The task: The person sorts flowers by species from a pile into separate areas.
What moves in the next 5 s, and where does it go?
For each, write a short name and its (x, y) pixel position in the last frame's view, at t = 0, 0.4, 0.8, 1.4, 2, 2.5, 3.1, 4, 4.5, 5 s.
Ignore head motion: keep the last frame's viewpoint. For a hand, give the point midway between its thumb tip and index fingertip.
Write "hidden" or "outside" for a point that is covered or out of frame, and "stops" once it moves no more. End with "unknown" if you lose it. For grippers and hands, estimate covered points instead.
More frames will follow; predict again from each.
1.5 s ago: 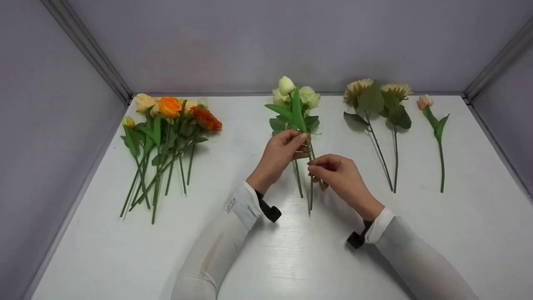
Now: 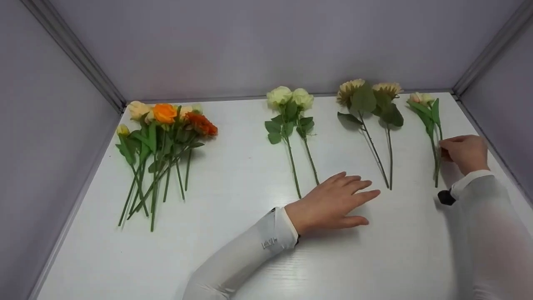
white tulip: (144, 157) (144, 157) (144, 157) (144, 157) (146, 155) (145, 154) (144, 140) (299, 113) (297, 119) (313, 112)
left hand: (373, 205) (368, 199) (337, 165) (277, 139) (159, 157) (154, 161) (154, 143) (300, 124) (301, 125) (314, 132)
right hand: (437, 141) (439, 140) (412, 123) (311, 157) (297, 172) (296, 174) (297, 174) (302, 162) (303, 163) (323, 151)

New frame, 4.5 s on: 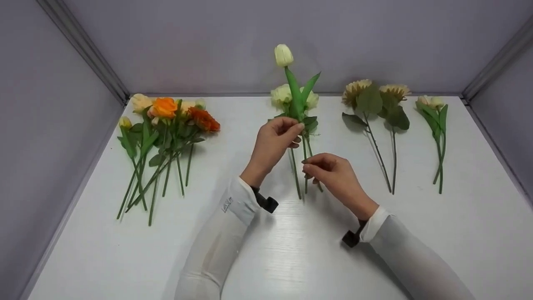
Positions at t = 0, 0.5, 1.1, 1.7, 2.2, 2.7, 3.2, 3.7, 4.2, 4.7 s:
white tulip: (300, 119) (316, 113) (443, 120) (442, 134) stops
left hand: (303, 125) (317, 132) (369, 199) (370, 204) (354, 183) (293, 138) (283, 135) (190, 128) (128, 167) (133, 163)
right hand: (304, 164) (326, 152) (434, 140) (440, 155) (440, 146) (362, 132) (321, 148) (316, 153) unknown

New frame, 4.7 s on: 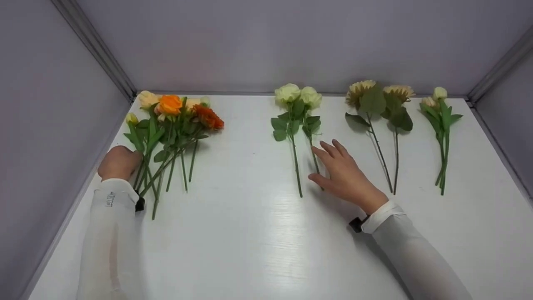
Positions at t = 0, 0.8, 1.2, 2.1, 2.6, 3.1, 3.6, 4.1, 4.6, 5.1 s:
yellow tulip: (141, 155) (144, 131) (219, 115) (301, 123) (305, 126) (352, 118) (430, 129) (426, 138) (423, 141) (420, 136)
left hand: (138, 158) (154, 129) (224, 117) (304, 132) (309, 135) (338, 154) (369, 210) unknown
right hand: (311, 161) (311, 161) (308, 159) (306, 164) (310, 159) (355, 145) (427, 145) (433, 160) (431, 160) (414, 133)

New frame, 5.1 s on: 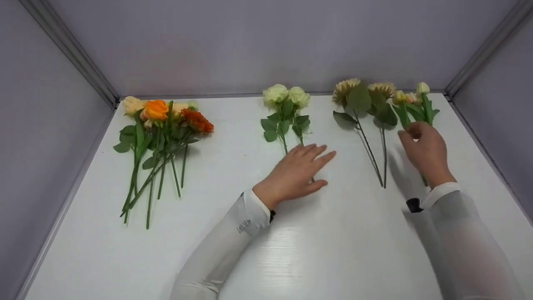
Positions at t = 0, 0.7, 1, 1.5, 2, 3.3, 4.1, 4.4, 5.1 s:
cream-pink tulip: (138, 154) (138, 154) (139, 154) (140, 153) (137, 155) (296, 117) (301, 124) (309, 121) (426, 126)
left hand: (329, 166) (253, 125) (168, 127) (138, 167) (135, 166) (295, 125) (303, 128) (308, 129) (365, 204)
right hand: (400, 128) (318, 146) (315, 148) (315, 150) (315, 151) (308, 157) (307, 160) (317, 155) (425, 143)

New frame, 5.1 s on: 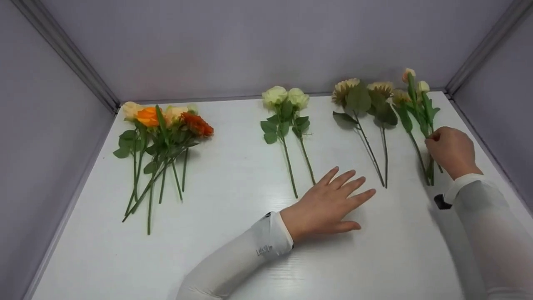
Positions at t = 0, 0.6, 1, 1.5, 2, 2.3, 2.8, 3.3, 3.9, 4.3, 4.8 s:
peach rose: (133, 145) (133, 145) (133, 145) (133, 145) (133, 145) (133, 145) (133, 145) (133, 145) (133, 147) (125, 146) (109, 109)
right hand: (426, 142) (427, 153) (425, 153) (434, 152) (427, 141) (395, 129) (320, 142) (302, 157) (297, 163) stops

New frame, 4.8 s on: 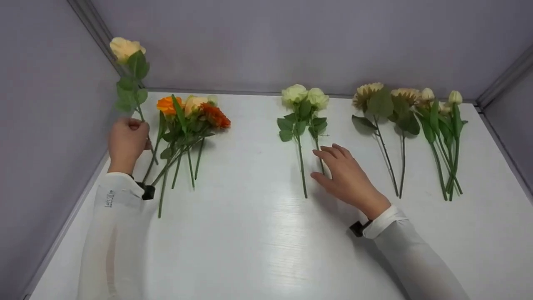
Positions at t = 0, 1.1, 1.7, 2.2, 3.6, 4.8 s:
peach rose: (134, 93) (303, 86) (292, 98) (281, 126) (281, 135) (281, 135)
pink tulip: (159, 139) (159, 139) (159, 139) (159, 139) (159, 139) (149, 142)
left hand: (150, 123) (309, 129) (295, 122) (283, 136) (228, 125) (146, 158)
right hand: (314, 162) (309, 161) (305, 167) (325, 148) (321, 151) (315, 157)

